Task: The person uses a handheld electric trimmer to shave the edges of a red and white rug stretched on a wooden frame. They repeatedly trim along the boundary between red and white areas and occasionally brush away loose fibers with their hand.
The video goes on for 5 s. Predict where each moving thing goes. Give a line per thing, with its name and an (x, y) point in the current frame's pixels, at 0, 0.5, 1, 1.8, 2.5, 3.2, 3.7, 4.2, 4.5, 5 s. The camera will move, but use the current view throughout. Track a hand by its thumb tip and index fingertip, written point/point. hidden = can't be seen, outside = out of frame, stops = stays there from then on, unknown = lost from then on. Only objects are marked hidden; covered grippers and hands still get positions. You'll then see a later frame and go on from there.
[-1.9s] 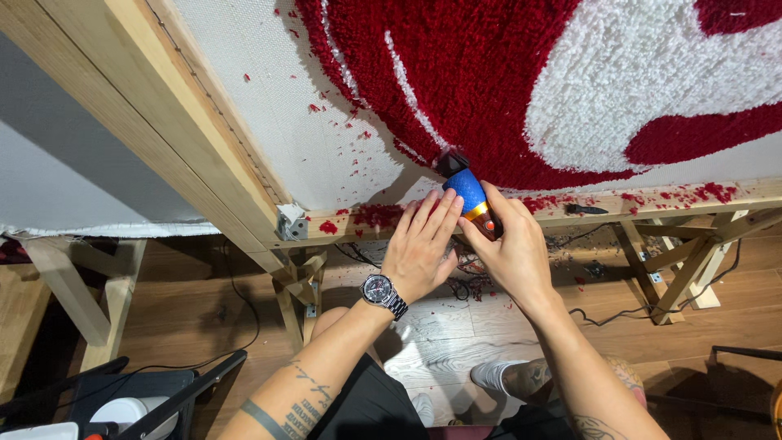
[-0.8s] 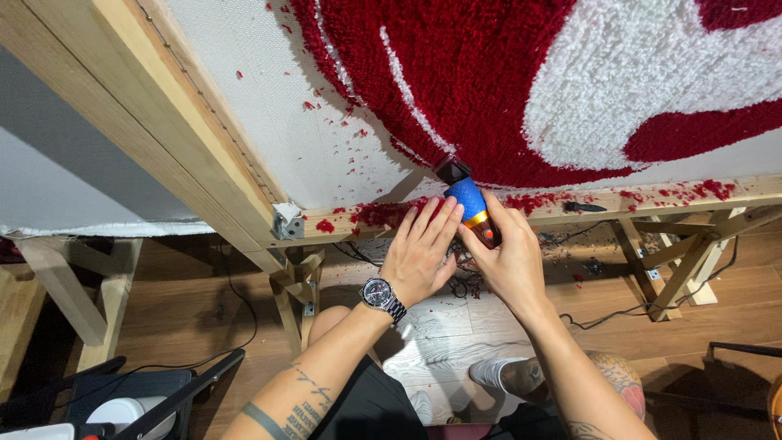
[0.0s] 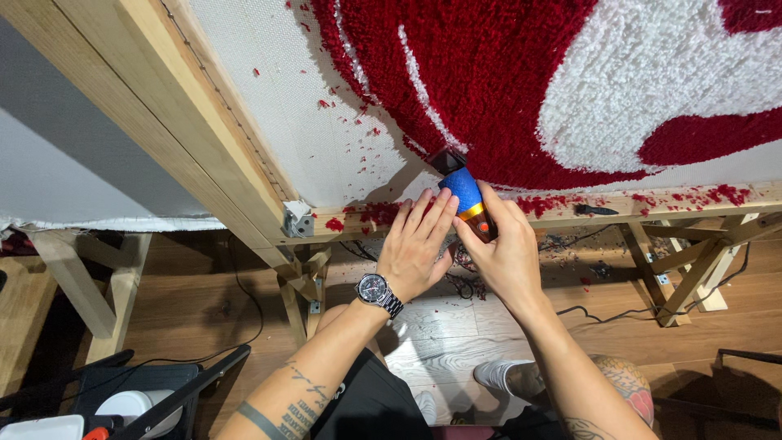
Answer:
electric trimmer with blue grip: (468, 204) (474, 208) (475, 200) (479, 202) (470, 196) (459, 189) (451, 187) (445, 186) (454, 197) (467, 191)
left hand: (450, 245)/(458, 199) (454, 249)/(462, 204) (455, 244)/(466, 196) (458, 247)/(469, 199) (456, 240)/(459, 191) (451, 234)/(450, 186) (443, 233)/(441, 184) (437, 233)/(433, 183) (446, 244)/(444, 196) (454, 238)/(458, 186)
right hand: (454, 221)/(476, 181) (459, 226)/(482, 185) (461, 217)/(485, 177) (465, 221)/(488, 181) (455, 213)/(479, 172) (445, 209)/(469, 167) (437, 208)/(462, 164) (431, 208)/(456, 163) (442, 220)/(466, 176) (447, 211)/(471, 170)

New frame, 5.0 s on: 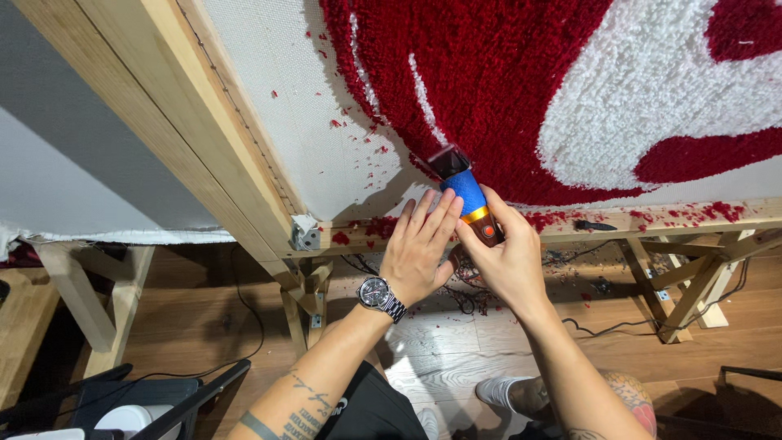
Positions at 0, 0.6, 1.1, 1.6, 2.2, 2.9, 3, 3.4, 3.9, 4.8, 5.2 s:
electric trimmer with blue grip: (470, 207) (463, 203) (458, 201) (451, 224) (439, 225) (472, 229) (471, 232) (474, 235) (482, 237) (528, 266) (538, 270)
left hand: (458, 252)/(461, 202) (450, 247)/(452, 199) (446, 243)/(447, 196) (436, 263)/(446, 218) (399, 242)/(428, 210) (444, 262)/(450, 219) (443, 263)/(450, 220) (453, 269)/(456, 222) (454, 264)/(452, 216) (460, 291)/(468, 277) (463, 297)/(470, 283)
right hand: (452, 226)/(474, 187) (447, 222)/(471, 180) (443, 220)/(467, 178) (437, 242)/(452, 213) (418, 238)/(445, 218) (468, 241)/(468, 214) (483, 249)/(468, 213) (493, 254)/(483, 213) (469, 256)/(485, 209) (514, 283)/(538, 265) (540, 295)/(549, 257)

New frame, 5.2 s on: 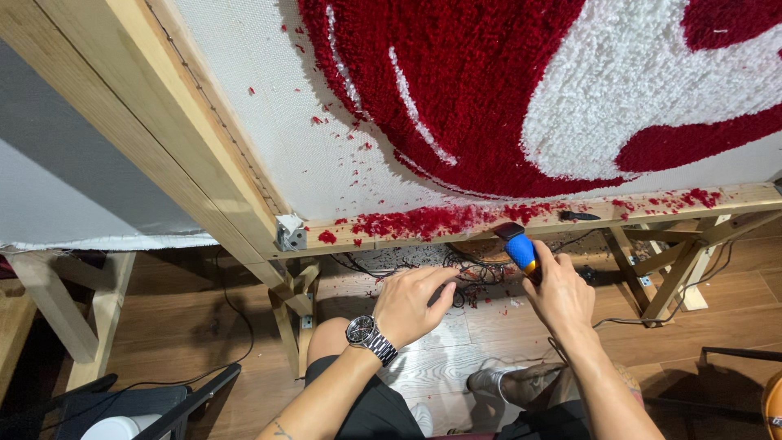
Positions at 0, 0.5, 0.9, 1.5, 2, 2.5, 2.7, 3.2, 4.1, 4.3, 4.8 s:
electric trimmer with blue grip: (524, 259) (524, 259) (492, 252) (448, 228) (439, 214) (435, 209) (433, 207) (429, 203) (423, 199) (422, 197) (414, 189)
left hand: (450, 288)/(457, 275) (451, 289)/(457, 276) (455, 271)/(459, 235) (433, 244)/(424, 198) (426, 233)/(418, 186) (422, 227)/(415, 180) (420, 225)/(413, 179) (416, 222)/(408, 173) (410, 219)/(401, 170) (408, 217)/(399, 167) (400, 211)/(390, 159)
right hand: (526, 283)/(534, 246) (522, 280)/(533, 246) (494, 261)/(478, 258) (458, 258)/(434, 221) (437, 227)/(431, 230) (432, 221)/(429, 228) (429, 219)/(426, 226) (426, 213)/(423, 221) (419, 208)/(416, 214) (418, 207)/(414, 213) (412, 199)/(408, 204)

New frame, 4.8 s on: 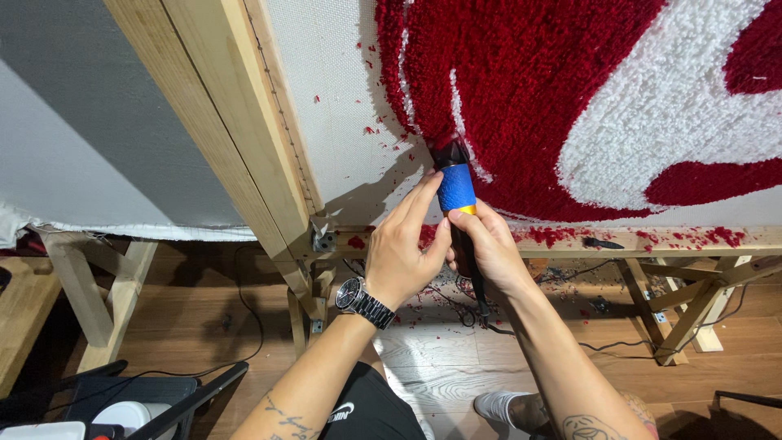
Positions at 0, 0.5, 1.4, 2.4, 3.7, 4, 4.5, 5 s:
electric trimmer with blue grip: (459, 204) (455, 199) (478, 211) (477, 197) (474, 192) (473, 189) (468, 185) (463, 177)
left hand: (446, 223)/(441, 174) (441, 218)/(435, 170) (468, 230)/(462, 183) (466, 219)/(459, 169) (464, 215)/(456, 165) (464, 211)/(455, 160) (459, 209)/(448, 155) (451, 200)/(439, 145)
right hand: (454, 213)/(451, 218) (448, 209)/(444, 215) (474, 220)/(467, 228) (472, 206)/(459, 212) (470, 205)/(460, 210) (469, 201)/(458, 207) (465, 197)/(456, 204) (457, 188)/(450, 197)

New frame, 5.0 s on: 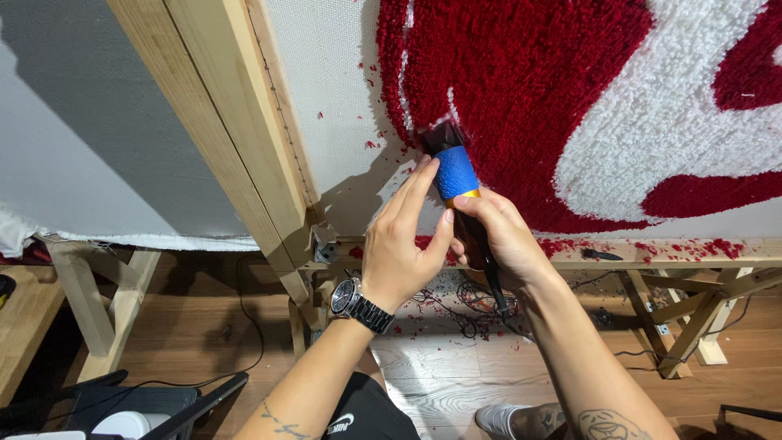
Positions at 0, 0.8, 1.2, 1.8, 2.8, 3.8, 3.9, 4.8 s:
electric trimmer with blue grip: (461, 189) (470, 207) (460, 203) (451, 205) (441, 209) (434, 223) (429, 222) (409, 208)
left hand: (449, 212)/(437, 159) (457, 233)/(447, 182) (445, 229)/(433, 178) (434, 230)/(422, 179) (433, 230)/(426, 184) (426, 243)/(416, 199) (428, 237)/(417, 191) (407, 226)/(400, 185)
right hand: (455, 200)/(449, 209) (463, 220)/(460, 227) (454, 216)/(451, 222) (449, 216)/(447, 217) (438, 215)/(433, 220) (428, 225)/(416, 220) (437, 223)/(422, 229) (425, 211)/(398, 231)

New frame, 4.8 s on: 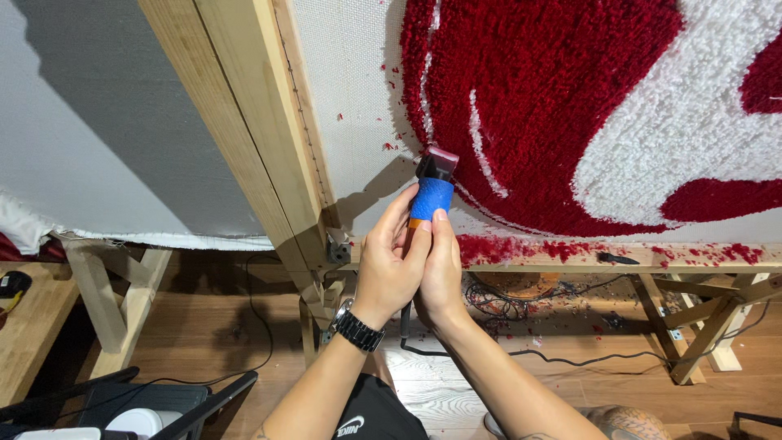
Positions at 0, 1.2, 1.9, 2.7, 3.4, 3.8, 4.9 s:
left hand: (426, 228)/(419, 186) (429, 219)/(421, 178) (416, 217)/(409, 178) (415, 220)/(407, 183) (415, 215)/(408, 177) (415, 212)/(408, 174) (422, 223)/(412, 185)

